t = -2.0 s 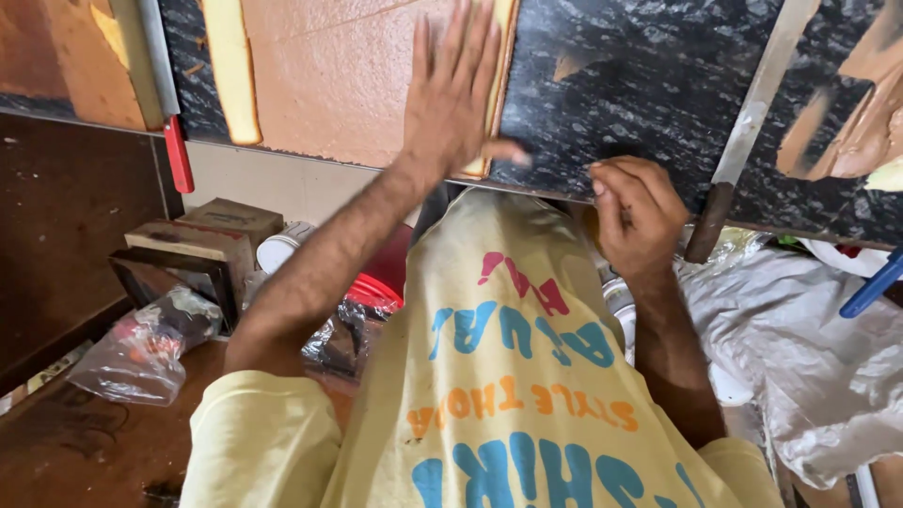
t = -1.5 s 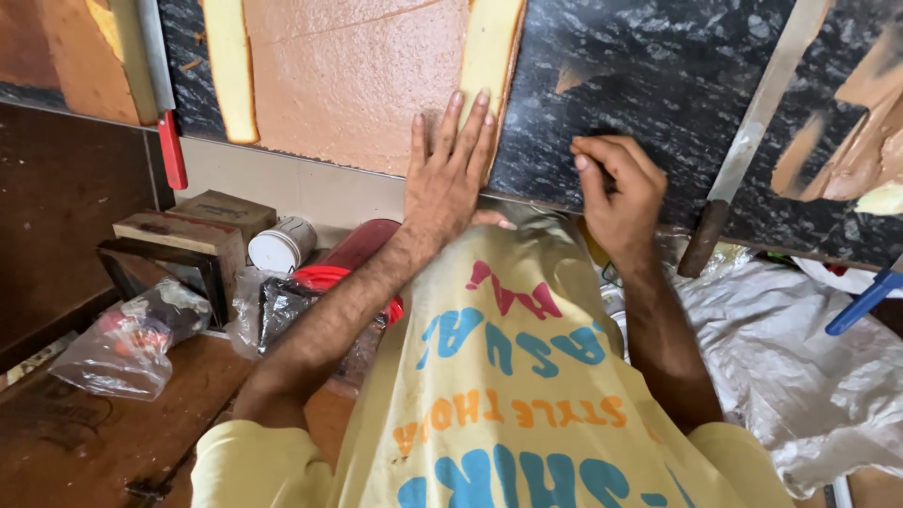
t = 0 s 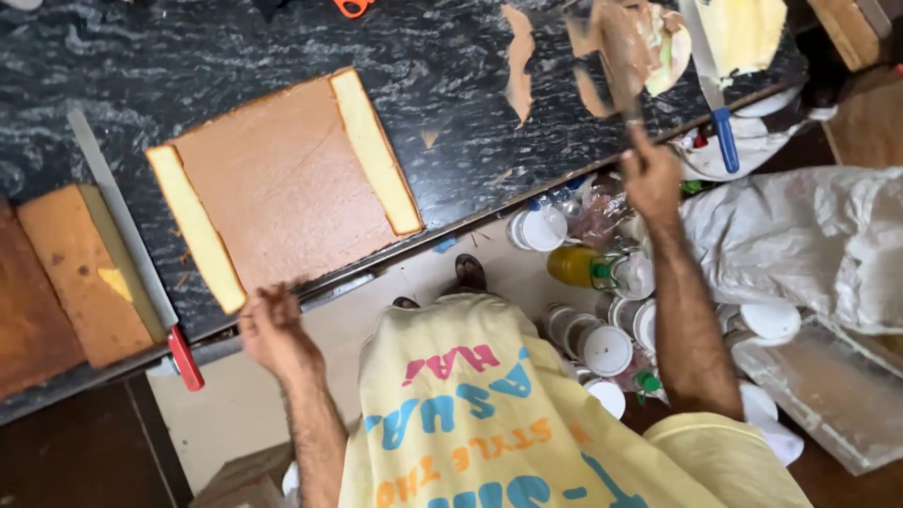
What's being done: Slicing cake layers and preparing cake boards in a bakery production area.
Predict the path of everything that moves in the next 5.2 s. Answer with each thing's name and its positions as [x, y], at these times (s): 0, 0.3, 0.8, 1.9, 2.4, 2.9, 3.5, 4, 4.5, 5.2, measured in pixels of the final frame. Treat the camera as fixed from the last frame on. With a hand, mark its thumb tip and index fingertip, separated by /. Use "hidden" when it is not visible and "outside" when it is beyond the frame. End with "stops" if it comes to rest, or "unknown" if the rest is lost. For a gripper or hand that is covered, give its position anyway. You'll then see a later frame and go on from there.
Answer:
metal icing spatula with dark wooden handle: [625, 92] [613, 119] [584, 131] [370, 198] [560, 169] [505, 165] [443, 291] [427, 156] [413, 124] [472, 200]
left hand: [257, 296]/[263, 292] [343, 281]/[349, 278] [343, 254]/[359, 253] [343, 262]/[353, 259] [339, 262]/[349, 259] [340, 263]/[352, 258] [361, 258]/[377, 253] [377, 253]/[390, 242] [419, 234]/[420, 227] [436, 240]/[415, 224]
right hand: [624, 153]/[633, 125] [621, 172]/[622, 150] [597, 195]/[595, 164] [410, 246]/[407, 217] [570, 224]/[576, 194] [529, 214]/[528, 188] [487, 351]/[475, 320] [488, 166]/[451, 160] [471, 130]/[443, 118] [530, 198]/[504, 195]

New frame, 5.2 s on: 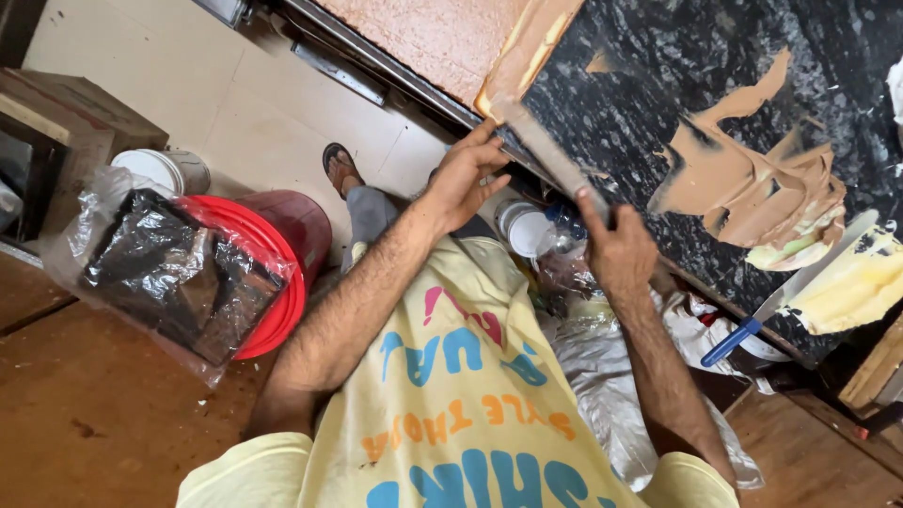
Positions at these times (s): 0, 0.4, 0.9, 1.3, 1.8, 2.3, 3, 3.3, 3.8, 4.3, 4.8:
metal icing spatula with dark wooden handle: [560, 167] [563, 143] [658, 15] [594, 181] [682, 264] [643, 250] outside outside outside outside outside
left hand: [499, 157]/[493, 122] [495, 155]/[491, 116] [499, 157]/[492, 116] [494, 163]/[483, 119] [497, 151]/[500, 109] [452, 137]/[450, 105] outside outside outside outside [215, 11]/outside
right hand: [590, 221]/[581, 195] [607, 200]/[584, 172] [663, 90]/[669, 50] [603, 254]/[608, 226] [652, 318]/[671, 299] [645, 266]/[651, 238] outside outside outside outside outside

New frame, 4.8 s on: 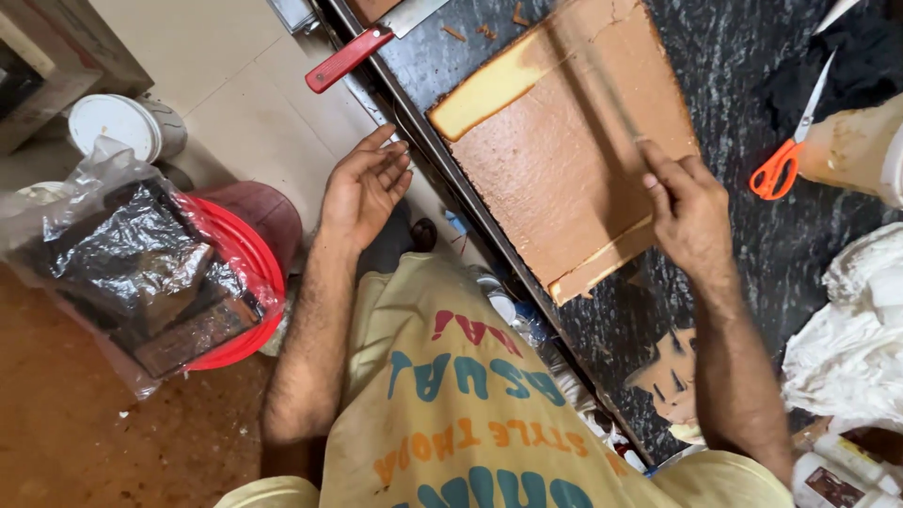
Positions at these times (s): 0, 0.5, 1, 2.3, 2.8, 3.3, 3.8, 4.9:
metal icing spatula with dark wooden handle: [621, 113] [569, 207] [672, 431] [632, 269] [594, 96] [557, 134] [612, 101] [702, 255]
left hand: [382, 153]/[393, 128] [406, 160]/[416, 132] [444, 218]/[454, 201] [444, 187]/[448, 158] [364, 182]/[368, 150] [334, 192]/[338, 162] [323, 200]/[329, 170] [361, 230]/[368, 203]
right hand: [636, 180]/[632, 148] [588, 284]/[590, 251] [625, 459]/[649, 452] [626, 348]/[638, 320] [610, 182]/[613, 154] [580, 204]/[577, 179] [631, 176]/[623, 138] [683, 305]/[701, 285]

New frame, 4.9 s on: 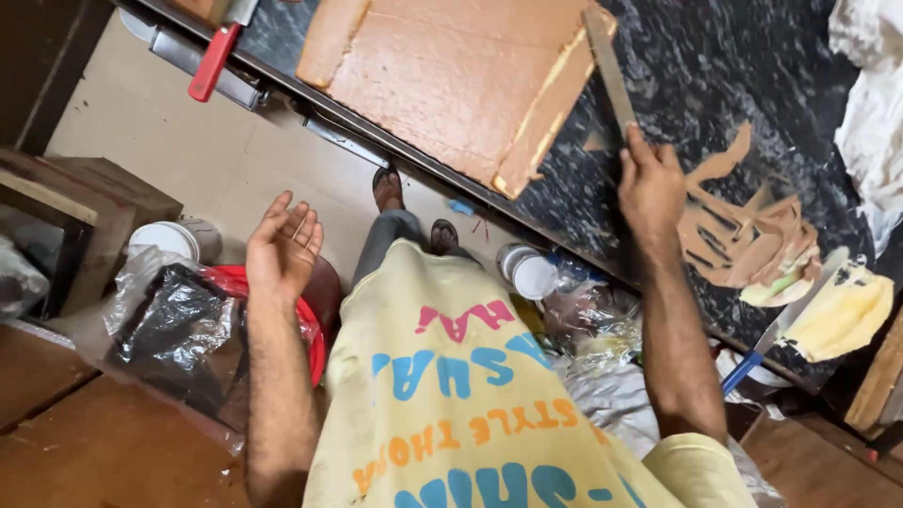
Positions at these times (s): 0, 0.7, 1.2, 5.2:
metal icing spatula with dark wooden handle: [617, 92] [532, 230] [528, 228] hidden
left hand: [283, 214]/[288, 192] [307, 216]/[315, 190] [253, 199]/[269, 179] outside
right hand: [627, 151]/[634, 123] [542, 289]/[545, 260] [510, 281]/[526, 256] unknown

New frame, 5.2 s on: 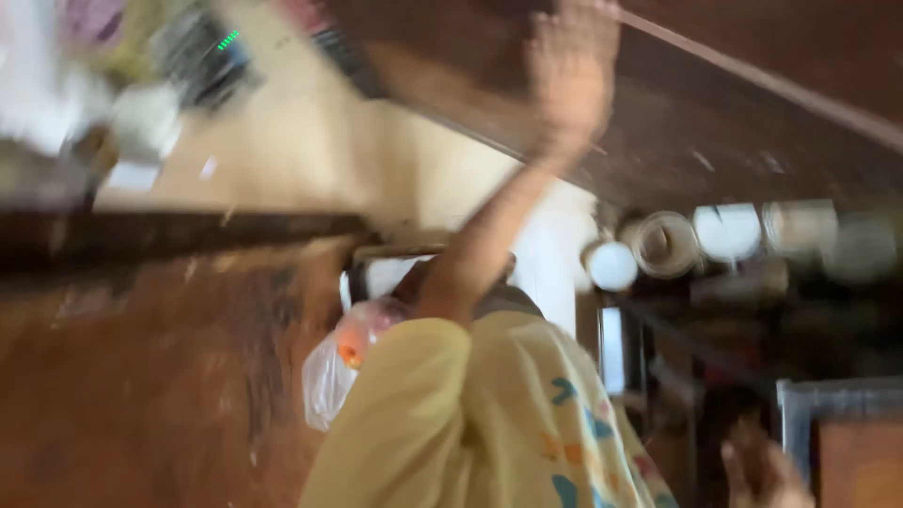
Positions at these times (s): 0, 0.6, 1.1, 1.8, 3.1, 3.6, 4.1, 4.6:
left hand: [585, 47]/outside [658, 333]/[668, 317] [871, 395]/outside outside outside outside outside outside

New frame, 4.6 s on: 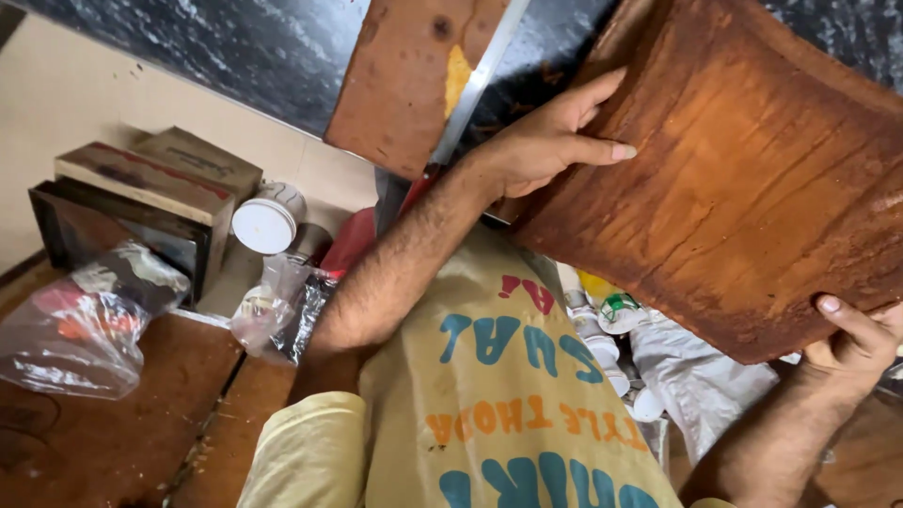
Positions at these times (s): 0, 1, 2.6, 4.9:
large dark brown sponge cake sheet: [741, 183] [702, 154] [691, 162] [742, 235]
left hand: [625, 157]/[626, 76] [572, 203]/[548, 145] [532, 191]/[550, 117] unknown
right hand: [820, 299]/[859, 248] [791, 266]/[816, 248] [673, 88]/[731, 29] [694, 317]/[718, 289]

